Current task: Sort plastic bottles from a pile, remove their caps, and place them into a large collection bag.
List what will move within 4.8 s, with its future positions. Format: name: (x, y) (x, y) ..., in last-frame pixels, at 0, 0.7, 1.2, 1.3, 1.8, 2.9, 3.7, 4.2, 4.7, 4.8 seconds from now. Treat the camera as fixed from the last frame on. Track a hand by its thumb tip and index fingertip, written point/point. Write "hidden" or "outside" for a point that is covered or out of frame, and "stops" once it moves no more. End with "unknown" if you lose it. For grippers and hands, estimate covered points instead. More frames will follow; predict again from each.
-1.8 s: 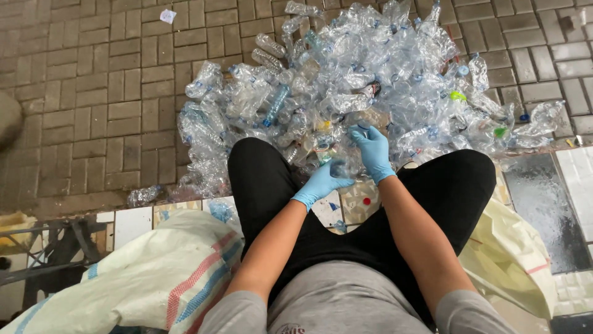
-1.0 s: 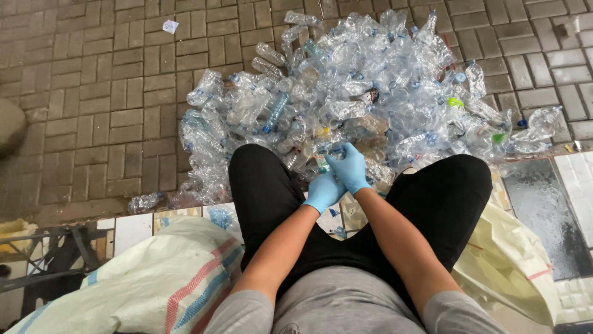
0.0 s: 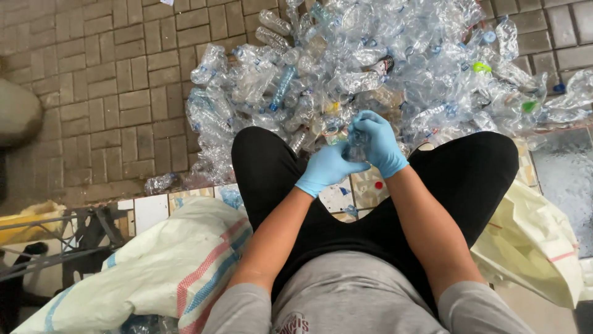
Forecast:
clear bottle with dark blue neck: (358, 148) (362, 169) (358, 174) (358, 173) (361, 146) (360, 167) (354, 143) (357, 133) (310, 107) (252, 116)
left hand: (367, 169)/(352, 152) (380, 178)/(380, 181) (361, 167)/(367, 172) (365, 172)/(366, 173) (375, 165)/(364, 152) (356, 159)/(365, 175) (364, 156)/(357, 146) (362, 152)/(357, 136) (307, 131)/(296, 117) (254, 138)/(239, 120)
right hand: (356, 122)/(357, 119) (380, 123)/(362, 131) (372, 113)/(377, 131) (366, 115)/(371, 129) (360, 115)/(360, 124) (388, 113)/(369, 131) (360, 105)/(354, 122) (365, 103)/(359, 118) (321, 75)/(316, 78) (267, 91)/(261, 92)

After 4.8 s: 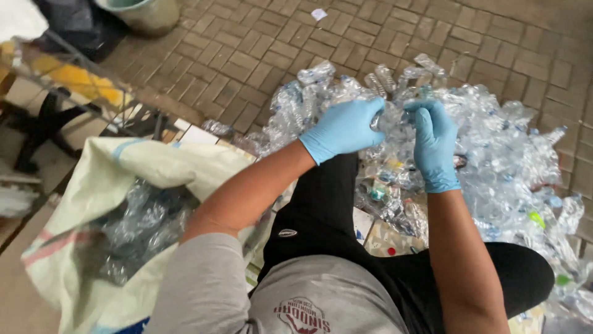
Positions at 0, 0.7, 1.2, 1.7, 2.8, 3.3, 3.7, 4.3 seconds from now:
clear bottle with dark blue neck: (391, 119) (115, 171) (125, 183) (128, 174) hidden hidden hidden hidden
left hand: (381, 134)/(378, 114) (125, 188)/(100, 173) (126, 195)/(108, 186) (132, 180)/(80, 149) (401, 142)/(407, 122) (418, 167)/(416, 156) (411, 169)/(408, 157) (412, 175)/(405, 159)
right hand: (421, 109)/(409, 107) (268, 154)/(251, 139) (237, 156)/(214, 140) (166, 163)/(127, 136) (474, 157)/(476, 145) (454, 194)/(456, 188) (411, 196)/(410, 198) (407, 192)/(410, 195)

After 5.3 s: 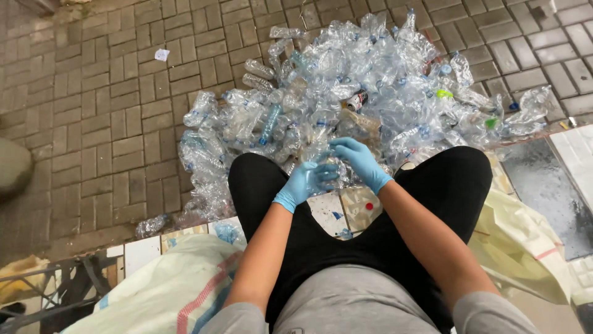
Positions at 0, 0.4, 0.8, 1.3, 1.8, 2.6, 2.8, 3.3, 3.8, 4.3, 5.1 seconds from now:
clear bottle with blue neck ring: (328, 167) (339, 179) (345, 191) (342, 192) (346, 189) (357, 189) (359, 199) (351, 196) (349, 174) (348, 177) (343, 201)
left hand: (312, 162)/(327, 159) (324, 180)/(354, 184) (327, 185)/(359, 196) (329, 175)/(358, 195) (362, 191)/(358, 194) (364, 204)/(364, 208) (365, 208)/(368, 213) (343, 183)/(356, 198) (361, 178)/(350, 186) (364, 195)/(350, 180) (335, 195)/(352, 208)
right hand: (334, 148)/(330, 142) (350, 156)/(332, 145) (362, 158)/(353, 165) (351, 152)/(345, 162) (339, 157)/(342, 166) (363, 157)/(338, 160) (371, 161)/(341, 156) (362, 147)/(354, 159) (350, 148)/(348, 158) (346, 150)/(345, 159) (356, 163)/(353, 179)

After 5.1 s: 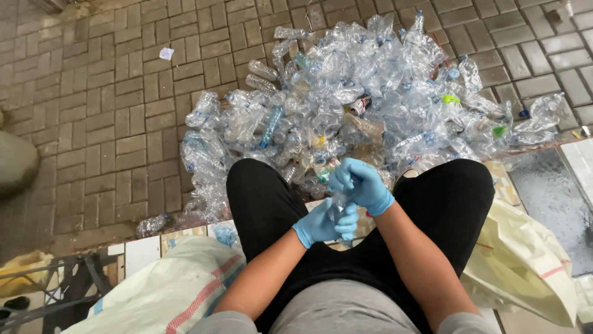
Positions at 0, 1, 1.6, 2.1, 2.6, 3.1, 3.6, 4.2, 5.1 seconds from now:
clear bottle with blue neck ring: (339, 201) (341, 179) (318, 130) (119, 230) outside outside hidden hidden hidden
clear bottle with red neck ring: hidden hidden hidden hidden hidden hidden hidden (344, 171) (366, 186)
left hand: (331, 194)/(348, 208) (353, 194)/(350, 190) (328, 145)/(318, 137) (135, 238)/(106, 236) outside outside outside (264, 158)/(267, 152) (326, 159)/(317, 141)
right hand: (353, 163)/(349, 179) (342, 161)/(341, 165) (305, 114)/(306, 110) (105, 218)/(102, 211) outside outside (92, 289)/(56, 288) (315, 134)/(315, 121) (367, 185)/(366, 166)

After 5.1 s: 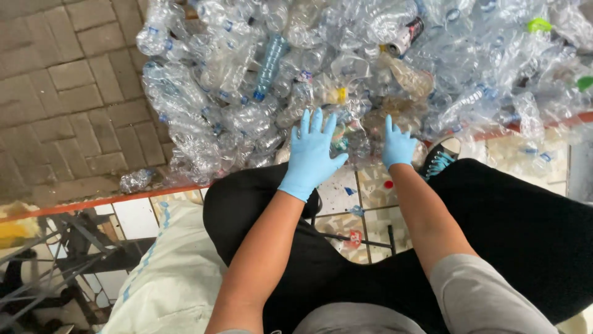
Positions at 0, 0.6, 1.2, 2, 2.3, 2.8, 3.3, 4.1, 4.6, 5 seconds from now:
clear bottle with red neck ring: (385, 141) (380, 129) (352, 246) (367, 299) (353, 244) (356, 270) (353, 313) outside (358, 305) (359, 249)
left hand: (345, 155)/(332, 115) (354, 182)/(336, 129) (354, 243)/(366, 215) (335, 271)/(379, 289) (367, 244)/(362, 223) (365, 273)/(357, 251) (347, 288)/(351, 306) outside/(358, 330) (354, 279)/(365, 282) (373, 258)/(364, 236)
right hand: (387, 146)/(391, 117) (364, 136)/(384, 120) (352, 266)/(339, 243) (392, 310)/(372, 289) (343, 246)/(342, 243) (349, 250)/(350, 235) (370, 282)/(356, 283) (385, 332)/(340, 305) (395, 275)/(357, 280) (358, 217)/(353, 221)

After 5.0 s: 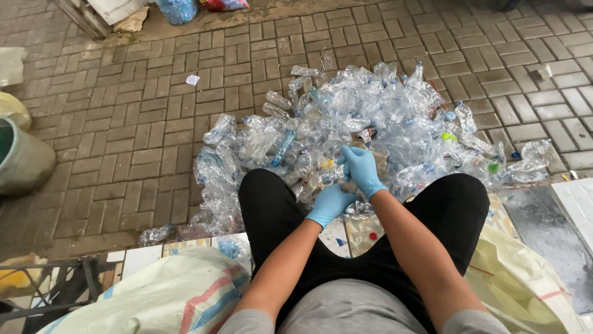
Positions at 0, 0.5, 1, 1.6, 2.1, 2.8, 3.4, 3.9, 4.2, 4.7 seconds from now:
clear bottle with red neck ring: (347, 182) (344, 182) (329, 166) (184, 227) outside hidden hidden hidden hidden hidden
left hand: (358, 197)/(352, 195) (349, 189)/(346, 193) (334, 182)/(326, 187) (191, 247)/(170, 244) outside outside/(95, 321) (288, 174)/(286, 173) (340, 162)/(335, 159) (338, 165)/(334, 160) (335, 180)/(331, 174)
right hand: (341, 148)/(340, 161) (338, 153)/(342, 162) (320, 148)/(314, 142) (195, 208)/(185, 207) outside (143, 286)/(114, 277) (314, 156)/(310, 144) (373, 156)/(371, 148) (387, 170)/(388, 161) (382, 182)/(384, 178)

